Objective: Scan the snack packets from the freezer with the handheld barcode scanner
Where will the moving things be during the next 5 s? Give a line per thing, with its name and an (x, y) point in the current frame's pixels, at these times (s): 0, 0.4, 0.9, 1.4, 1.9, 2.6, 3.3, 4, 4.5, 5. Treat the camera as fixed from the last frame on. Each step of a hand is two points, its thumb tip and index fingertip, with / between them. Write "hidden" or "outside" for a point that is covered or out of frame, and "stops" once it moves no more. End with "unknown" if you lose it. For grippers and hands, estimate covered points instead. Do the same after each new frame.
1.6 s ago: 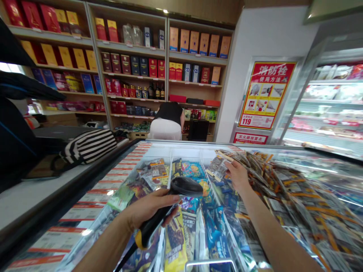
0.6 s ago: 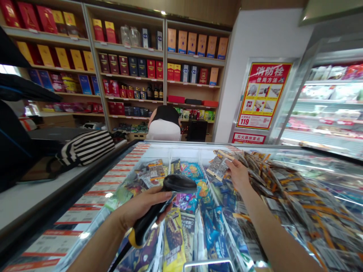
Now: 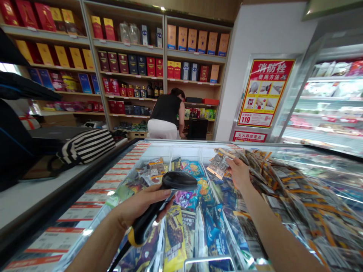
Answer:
black and yellow barcode scanner: (160, 201) (163, 203) (163, 202) (157, 195) (160, 196) (161, 195) (103, 185) (100, 227) (13, 242) (72, 222)
clear snack packet with orange trim: (221, 163) (219, 164) (218, 164) (215, 165) (215, 166) (213, 166) (191, 168) (197, 171) (139, 173) hidden
left hand: (171, 191)/(172, 202) (175, 195)/(175, 203) (173, 194)/(175, 202) (166, 182)/(170, 191) (166, 178)/(175, 188) (167, 177)/(177, 185) (115, 166)/(119, 177) (119, 201)/(121, 212) (35, 213)/(48, 225) (87, 200)/(94, 210)
right hand: (227, 159)/(225, 157) (224, 160)/(224, 159) (224, 161)/(222, 158) (218, 171)/(222, 168) (216, 173)/(219, 170) (215, 173)/(219, 169) (196, 170)/(194, 166) (196, 176)/(194, 171) (139, 182)/(136, 175) (175, 169)/(173, 165)

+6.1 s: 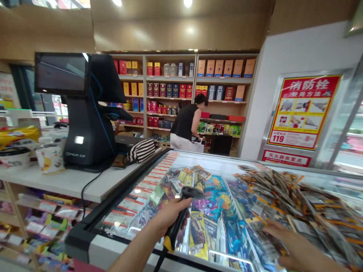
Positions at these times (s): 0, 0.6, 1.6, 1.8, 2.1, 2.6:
black and yellow barcode scanner: (181, 211) (176, 205) (186, 202) (188, 201) (190, 199) (192, 202)
clear snack packet with orange trim: (265, 233) (270, 227) (232, 191) (231, 188) (233, 185) (235, 184)
left hand: (190, 198)/(187, 207) (185, 192)/(183, 202) (195, 189)/(196, 203) (196, 187)/(197, 201) (199, 186)/(199, 201) (202, 187)/(205, 202)
right hand: (281, 257)/(263, 234) (284, 241)/(263, 209) (234, 185)/(234, 183) (233, 184)/(231, 180) (235, 183)/(233, 179) (238, 184)/(236, 179)

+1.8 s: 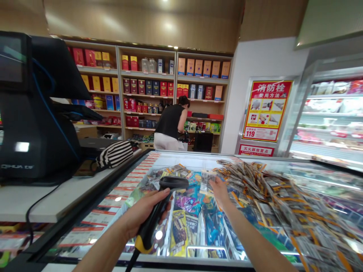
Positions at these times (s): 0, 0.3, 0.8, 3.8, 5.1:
black and yellow barcode scanner: (160, 205) (161, 203) (164, 205) (143, 203) (158, 206)
left hand: (168, 189)/(170, 203) (171, 188)/(171, 203) (174, 188)/(177, 203) (151, 188)/(155, 198) (166, 192)/(168, 203)

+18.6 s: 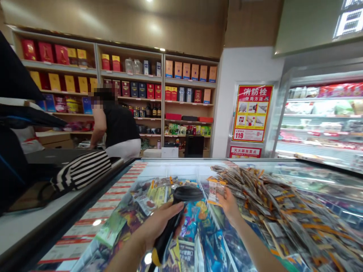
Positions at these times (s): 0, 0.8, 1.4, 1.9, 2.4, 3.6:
black and yellow barcode scanner: (174, 216) (170, 223) (138, 203) (150, 207) (148, 210) (163, 220)
clear snack packet with orange trim: (216, 192) (212, 191) (165, 186) hidden hidden hidden
clear snack packet with orange trim: hidden hidden hidden (228, 183) (198, 206) (206, 187)
left hand: (181, 202)/(183, 215) (176, 205)/(179, 220) (149, 188)/(150, 197) (158, 193)/(160, 205) (158, 193)/(160, 205) (171, 204)/(173, 220)
right hand: (216, 194)/(217, 187) (213, 194)/(214, 188) (172, 186)/(172, 183) (224, 188)/(225, 191) (211, 203)/(204, 205) (207, 190)/(209, 186)

